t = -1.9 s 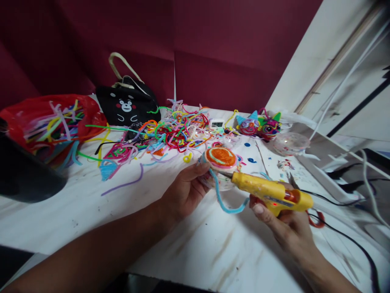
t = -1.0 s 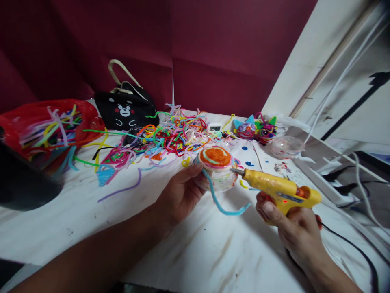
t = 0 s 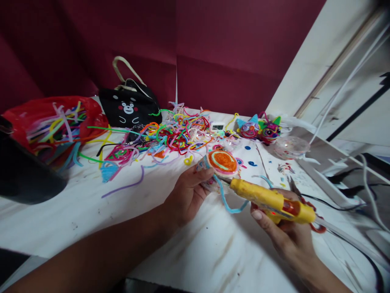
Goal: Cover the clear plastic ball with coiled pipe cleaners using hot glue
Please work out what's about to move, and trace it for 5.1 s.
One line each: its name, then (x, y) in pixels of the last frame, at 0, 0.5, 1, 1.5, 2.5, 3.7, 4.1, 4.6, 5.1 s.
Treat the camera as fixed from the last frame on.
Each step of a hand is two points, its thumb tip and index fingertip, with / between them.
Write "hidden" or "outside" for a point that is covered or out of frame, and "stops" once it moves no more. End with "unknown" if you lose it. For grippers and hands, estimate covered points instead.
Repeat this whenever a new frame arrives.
clear plastic ball with orange coiled top: (221, 169) (219, 167) (204, 154) (203, 156) (213, 164) (224, 178) (226, 188) (221, 177) (228, 171)
yellow hot glue gun: (273, 202) (280, 199) (264, 200) (239, 211) (259, 221) stops
light blue pipe cleaner: (225, 204) (223, 201) (212, 184) (211, 184) (224, 172) (231, 186) (231, 198) (228, 186) (233, 181)
left hand: (216, 169)/(218, 162) (210, 165)/(210, 154) (195, 152)/(193, 141) (199, 154)/(197, 146) (210, 161)/(211, 147) (214, 170)/(219, 167) (214, 178)/(225, 175) (205, 157)/(225, 161) (239, 186)/(230, 157)
right hand: (255, 211)/(266, 197) (259, 207)/(272, 195) (256, 218)/(258, 220) (248, 204)/(250, 196) (237, 176)/(235, 180) (239, 188)/(243, 187) (239, 201)/(236, 170) (233, 192)/(233, 167) (229, 185)/(237, 167)

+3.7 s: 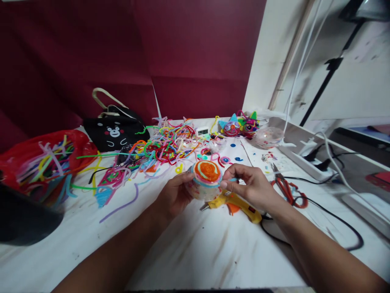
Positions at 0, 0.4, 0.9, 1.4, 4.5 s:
clear plastic ball with orange coiled top: (207, 179) (208, 187) (204, 179) (207, 173) (203, 171)
light blue pipe cleaner: (213, 185) (214, 196) (211, 186) (213, 181) (213, 180)
left hand: (197, 174)/(201, 170) (196, 181)/(206, 177) (188, 165)/(205, 164) (213, 184)/(206, 160) (202, 173)/(202, 161)
right hand: (220, 185)/(224, 183) (219, 196)/(216, 170) (212, 190)/(214, 167) (209, 185)/(218, 167) unknown

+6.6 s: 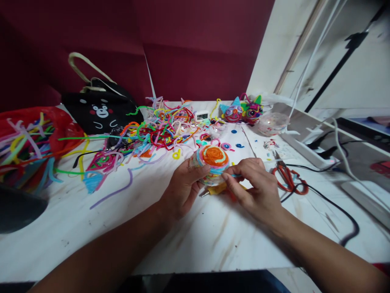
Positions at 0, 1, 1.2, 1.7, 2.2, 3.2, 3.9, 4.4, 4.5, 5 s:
clear plastic ball with orange coiled top: (213, 164) (215, 165) (215, 166) (216, 167) (216, 166) (216, 172) (213, 164) (212, 162) (211, 162) (201, 154)
yellow hot glue gun: (219, 188) (219, 188) (219, 188) (219, 188) (219, 188) (219, 188) (219, 188) (219, 188) (219, 188) (228, 186)
light blue pipe cleaner: (218, 171) (220, 170) (219, 171) (219, 172) (220, 172) (217, 179) (211, 171) (211, 169) (211, 169) (199, 156)
left hand: (214, 165)/(213, 153) (207, 161)/(212, 151) (208, 162)/(215, 154) (208, 162)/(213, 158) (207, 162)/(212, 157) (205, 162)/(214, 160) (223, 178)/(219, 153) (222, 175)/(214, 156) (219, 173)/(213, 154) (204, 159)/(200, 144)
right hand: (226, 176)/(228, 179) (230, 172)/(231, 174) (229, 172)/(230, 174) (229, 177)/(232, 173) (230, 178)/(235, 172) (233, 183)/(230, 153) (224, 180)/(227, 154) (221, 179)/(228, 160) (222, 179)/(229, 159) (239, 195)/(240, 191)

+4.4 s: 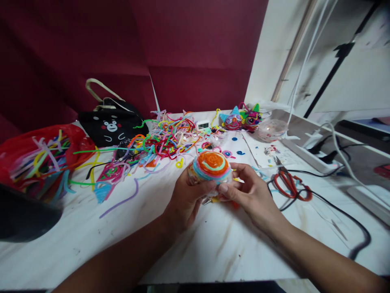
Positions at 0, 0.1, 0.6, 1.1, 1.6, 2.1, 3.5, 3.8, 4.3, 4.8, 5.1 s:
clear plastic ball with orange coiled top: (211, 171) (210, 170) (201, 163) (198, 161) (188, 155) (195, 160) (201, 164) stops
yellow hot glue gun: (227, 200) (227, 200) (229, 193) (232, 195) (241, 163) (251, 164) (247, 169) (249, 169) (249, 170) (254, 168) (255, 167)
light blue pipe cleaner: (211, 177) (210, 177) (199, 165) (196, 162) (187, 156) (194, 161) (200, 165) (199, 165) (201, 166) (200, 164) (200, 163)
left hand: (220, 183)/(213, 164) (217, 181)/(212, 163) (203, 168)/(200, 154) (198, 164)/(195, 152) (188, 158)/(185, 148) (195, 163)/(193, 150) (201, 167)/(199, 159) (201, 167)/(199, 156) (201, 168)/(201, 159) (198, 167)/(196, 161) (198, 167)/(196, 156)
right hand: (219, 186)/(227, 168) (220, 187)/(227, 167) (241, 202)/(241, 198) (243, 202)/(242, 199) (248, 185)/(244, 173) (240, 178)/(247, 172) (236, 182)/(244, 174) (239, 182)/(246, 171) (239, 182)/(245, 171) (241, 180)/(248, 174) (241, 180)/(249, 172)

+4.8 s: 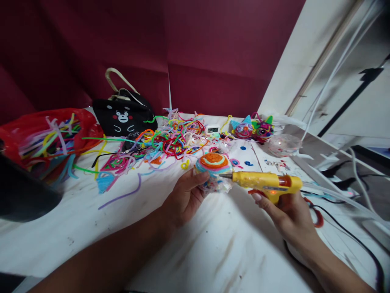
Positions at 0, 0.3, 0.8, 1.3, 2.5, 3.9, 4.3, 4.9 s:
yellow hot glue gun: (268, 183) (269, 182) (270, 183) (268, 185) (270, 185) (268, 187) (271, 186) (265, 191)
left hand: (211, 173)/(208, 166) (210, 173)/(209, 161) (212, 173)/(209, 171) (213, 174)/(212, 165) (214, 174)/(214, 166) (216, 174)/(215, 169) (215, 174)/(214, 164) (215, 173)/(214, 158)

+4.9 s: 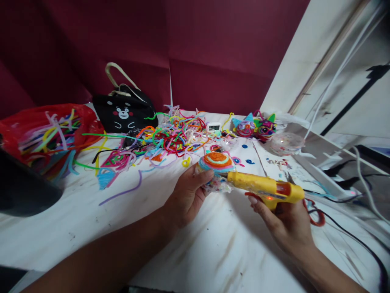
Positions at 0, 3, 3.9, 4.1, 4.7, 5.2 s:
clear plastic ball with orange coiled top: (217, 169) (218, 172) (205, 164) (205, 166) (211, 175) (211, 177)
yellow hot glue gun: (267, 189) (269, 211) (256, 195) (247, 198) (235, 203) (235, 203)
light blue pipe cleaner: (216, 170) (217, 172) (203, 164) (203, 165) (211, 173) (212, 174)
left hand: (217, 170)/(216, 155) (218, 171)/(217, 168) (208, 164)/(203, 155) (208, 165)/(203, 156) (218, 175)/(209, 158) (220, 178)/(209, 159)
right hand: (251, 198)/(258, 191) (253, 213)/(248, 202) (248, 212)/(255, 218) (244, 211)/(258, 219) (227, 190)/(227, 180) (226, 183)/(226, 180)

